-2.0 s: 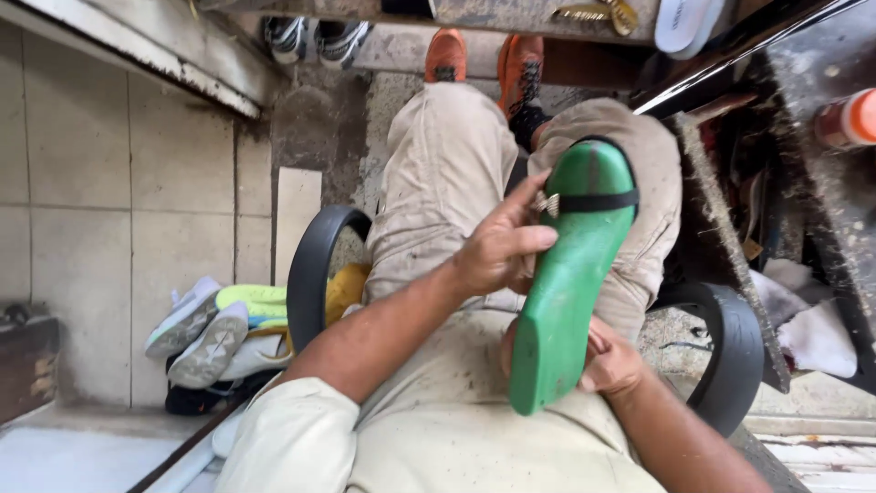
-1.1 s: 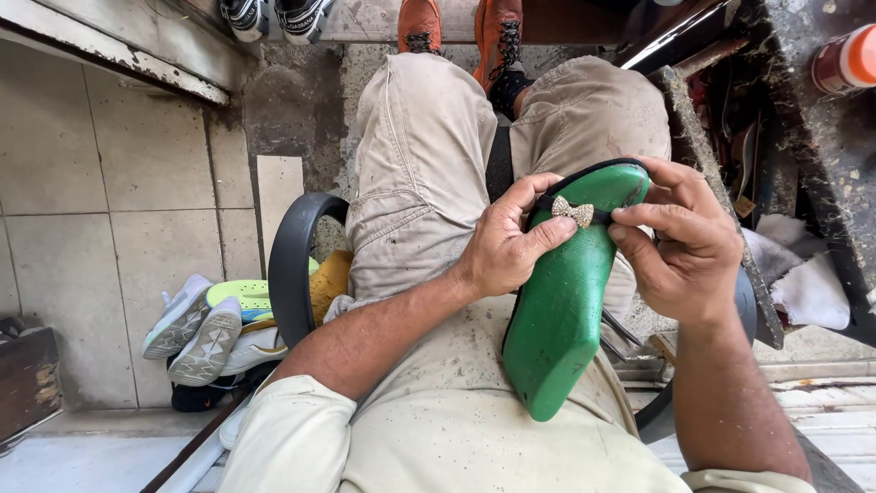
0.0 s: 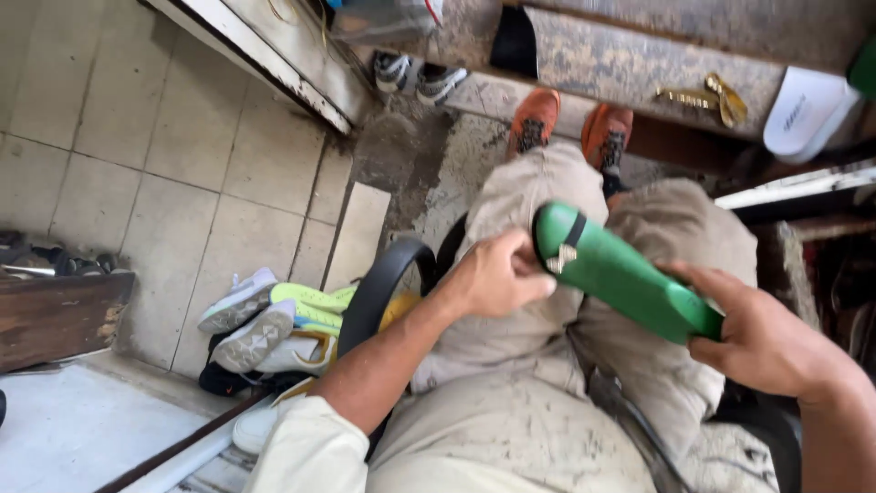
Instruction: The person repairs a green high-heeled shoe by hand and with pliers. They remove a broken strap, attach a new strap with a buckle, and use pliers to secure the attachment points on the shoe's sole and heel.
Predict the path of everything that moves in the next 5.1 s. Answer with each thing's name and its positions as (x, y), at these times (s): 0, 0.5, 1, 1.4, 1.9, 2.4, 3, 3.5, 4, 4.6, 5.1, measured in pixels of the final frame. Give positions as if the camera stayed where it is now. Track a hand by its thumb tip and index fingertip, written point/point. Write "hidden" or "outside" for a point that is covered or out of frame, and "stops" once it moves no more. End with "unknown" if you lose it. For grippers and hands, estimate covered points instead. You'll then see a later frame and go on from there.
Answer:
black ankle strap with gold buckle: hidden outside outside (587, 267) (555, 331) (629, 328) (607, 342) (614, 340) (616, 338) (602, 323) (617, 323)
left hand: (546, 285)/(530, 265) outside outside (530, 225)/(544, 216) (459, 280)/(469, 279) (508, 270)/(513, 267) (593, 328)/(591, 329) (603, 340)/(604, 322) (603, 345)/(604, 319) (586, 326)/(595, 297) (607, 349)/(605, 272)
right hand: (700, 349)/(662, 264) (658, 321)/(662, 266) (678, 289)/(677, 254) (596, 307)/(649, 221) (664, 394)/(655, 370) (836, 408)/(852, 390) (643, 333)/(635, 320) (646, 340)/(639, 343) (641, 338)/(637, 344) (618, 336)/(621, 316) (638, 330)/(641, 325)

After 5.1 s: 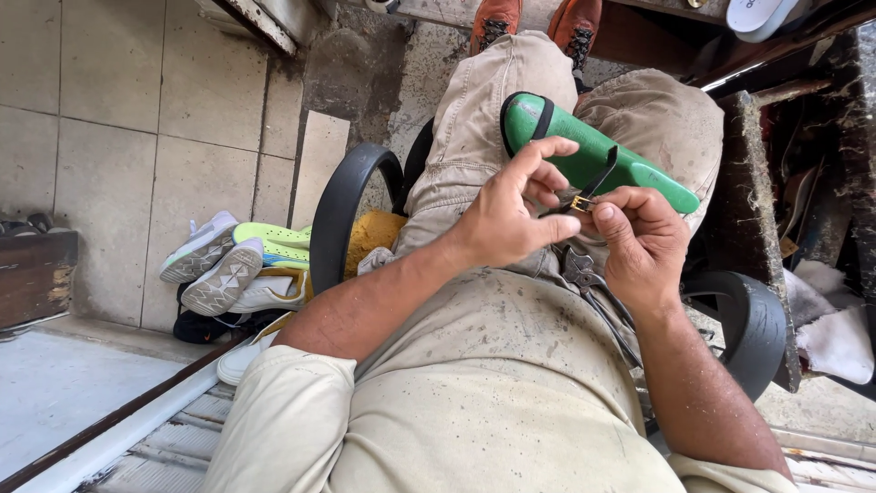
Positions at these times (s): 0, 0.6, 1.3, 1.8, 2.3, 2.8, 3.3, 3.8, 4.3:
black ankle strap with gold buckle: (583, 201) (583, 207) (580, 210) (576, 213) (569, 213) (579, 199) (578, 200) (577, 204) (558, 212)
left hand: (575, 225)/(571, 147) (573, 211)/(579, 191) (580, 208)/(583, 195) (571, 210)/(571, 196) (566, 216)/(570, 205) (569, 202)/(569, 188) (565, 203)/(566, 188) (564, 197)/(558, 187) (557, 215)/(561, 203)
right hand: (603, 206)/(606, 202) (617, 202)/(620, 202) (638, 210)/(638, 207) (629, 223)/(628, 218) (565, 227)/(575, 212) (603, 197)/(609, 188) (601, 199)/(622, 186) (585, 206)/(620, 193) (555, 222)/(579, 188)

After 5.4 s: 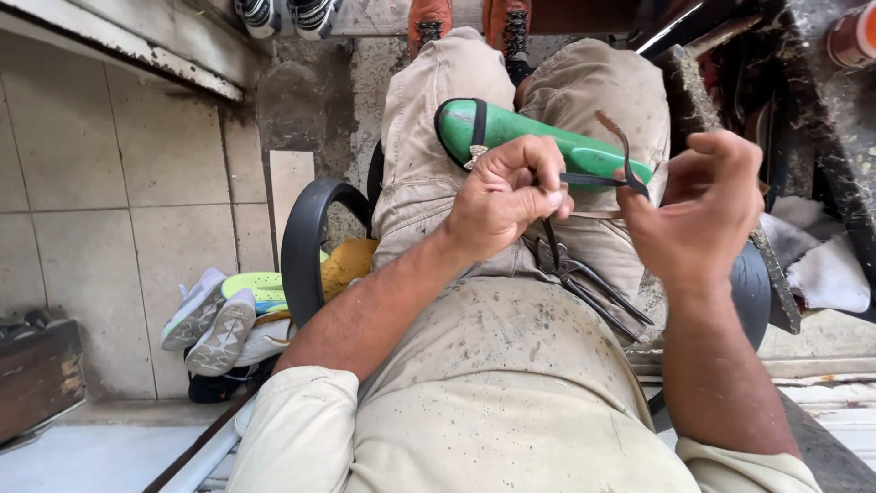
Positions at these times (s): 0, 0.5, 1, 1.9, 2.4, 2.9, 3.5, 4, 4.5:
green shoe last with sandal sole and bow strap: (545, 145) (547, 148) (543, 154) (536, 159) (532, 162) (531, 161) (540, 146) (553, 126) (550, 118)
black ankle strap with gold buckle: (589, 182) (602, 162) (599, 156) (603, 146) (584, 155) (581, 156) (591, 171) (617, 141) (623, 128)
left hand: (562, 196)/(549, 189) (582, 168)/(590, 147) (578, 180)/(583, 158) (579, 173)/(577, 142) (571, 177)/(572, 146) (566, 181)/(570, 152) (577, 139)/(588, 134) (556, 118)/(608, 90) (551, 124)/(632, 101)
right hand: (631, 186)/(695, 144) (648, 166)/(660, 159) (622, 190)/(645, 155) (619, 189)/(639, 154) (594, 201)/(601, 148) (590, 198)/(599, 145) (603, 183)/(608, 130) (607, 174)/(676, 111) (610, 177)/(677, 107)

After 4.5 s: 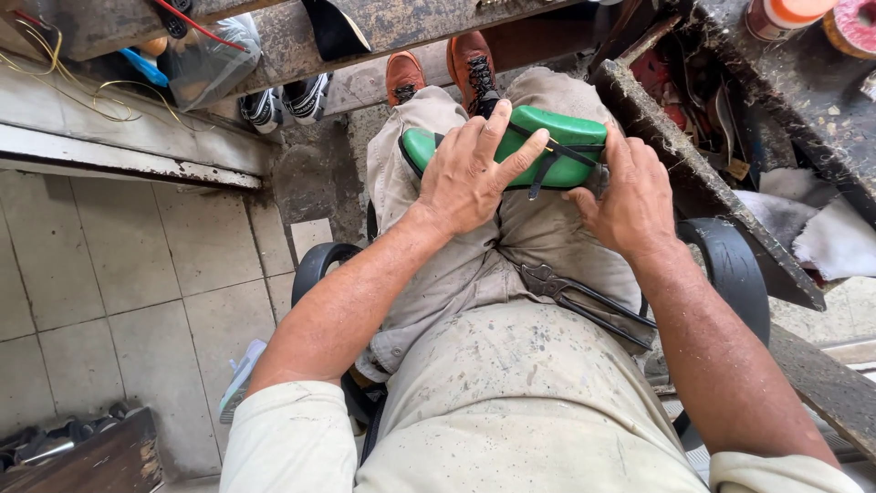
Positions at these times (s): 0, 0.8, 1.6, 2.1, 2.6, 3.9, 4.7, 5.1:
green shoe last with sandal sole and bow strap: (509, 151) (518, 130) (502, 201) (502, 200) (502, 199) (498, 223) (495, 222) (503, 219)
black ankle strap with gold buckle: (558, 151) (529, 104) (496, 175) (502, 179) (502, 180) (504, 190) (504, 189) (505, 177)
metal lasting pliers: (582, 297) (575, 294) (608, 238) (569, 229) (568, 222) (564, 209) (560, 202) (558, 202)
left hand: (490, 162)/(546, 131) (503, 185)/(514, 96) (508, 229)/(506, 170) (519, 236)/(510, 174) (517, 231)/(510, 173) (500, 238)/(509, 183) (498, 243)/(505, 181) (506, 199)/(512, 182)
right hand: (569, 194)/(608, 120) (587, 325)/(589, 294) (586, 275)/(580, 230) (601, 253)/(562, 238) (580, 245)/(593, 252) (578, 230)/(588, 227) (573, 214)/(556, 192) (588, 209)/(551, 187)

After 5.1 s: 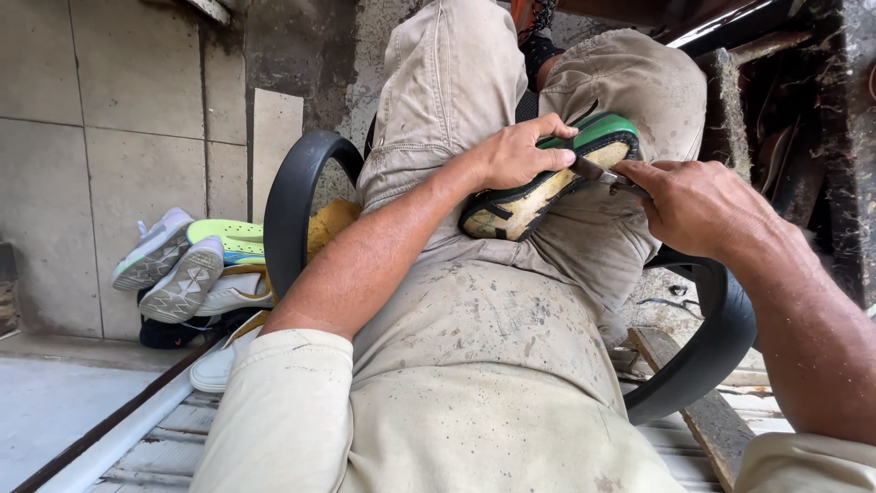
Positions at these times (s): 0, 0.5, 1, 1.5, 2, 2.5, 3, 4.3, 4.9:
green shoe last with sandal sole and bow strap: (550, 178) (558, 177) (558, 177) (555, 176) (554, 176) (554, 176) (554, 175) (561, 111) (594, 58)
black ankle strap with gold buckle: (575, 133) (570, 141) (575, 142) (578, 138) (573, 143) (572, 143) (572, 134) (598, 114) outside
metal lasting pliers: (623, 182) (650, 237) (599, 210) (619, 197) (612, 206) (613, 203) (610, 201) (567, 292) (567, 292)
left hand: (570, 157)/(574, 140) (571, 155)/(578, 136) (570, 162)/(576, 135) (564, 178)/(579, 133) (560, 179)/(578, 135) (559, 179)/(575, 135) (575, 163)/(576, 138) (543, 144)/(559, 49) (572, 151)/(580, 123)
right hand: (651, 201)/(617, 163) (660, 260)/(649, 253) (630, 246)/(604, 199) (626, 224)/(617, 205) (622, 229)/(613, 207) (628, 226)/(615, 193) (618, 222)/(607, 176) (593, 289)/(609, 235) (599, 181)/outside

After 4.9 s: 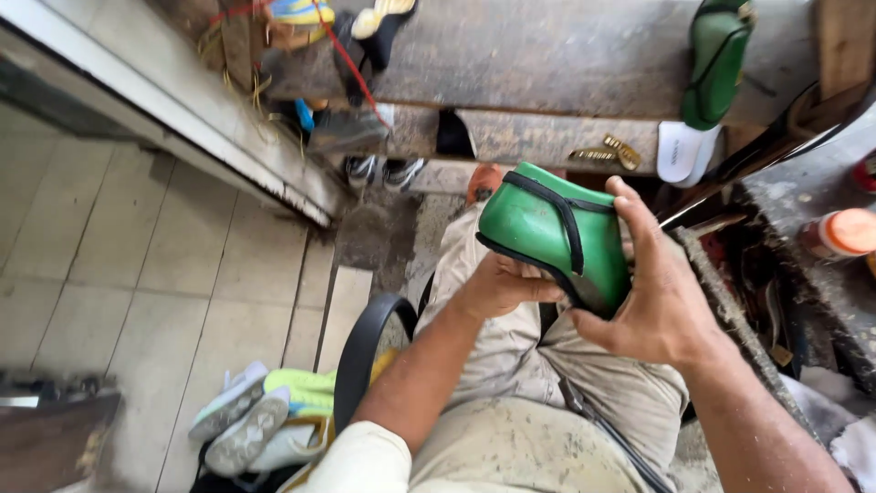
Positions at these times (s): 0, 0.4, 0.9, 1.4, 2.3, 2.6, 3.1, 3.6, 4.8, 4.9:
green shoe last with sandal sole and bow strap: (558, 240) (509, 296) (515, 299) (531, 287) (558, 285) (557, 279) (555, 278) (557, 276) (561, 283) (560, 283)
black ankle strap with gold buckle: (561, 208) (500, 288) (510, 292) (516, 284) (528, 266) (531, 259) (535, 262) (535, 267) stops
metal lasting pliers: (602, 431) (602, 431) (602, 431) (602, 431) (590, 423) (607, 413) (581, 317) (583, 321) (563, 330) (562, 330)
left hand: (562, 294)/(563, 276) (468, 312)/(461, 267) (470, 312)/(462, 278) (523, 311)/(509, 274) (518, 296)/(502, 273) (521, 288)/(511, 265) (521, 288)/(511, 267) (522, 293)/(513, 271) (525, 291)/(521, 270) (526, 290)/(520, 270)
right hand: (577, 311)/(617, 196) (549, 330)/(540, 265) (550, 334)/(551, 272) (567, 333)/(547, 255) (646, 453)/(599, 402) (621, 432)/(587, 404) (586, 342)/(573, 294) (579, 337)/(577, 296) (565, 354)/(562, 327) (563, 353)/(563, 324)

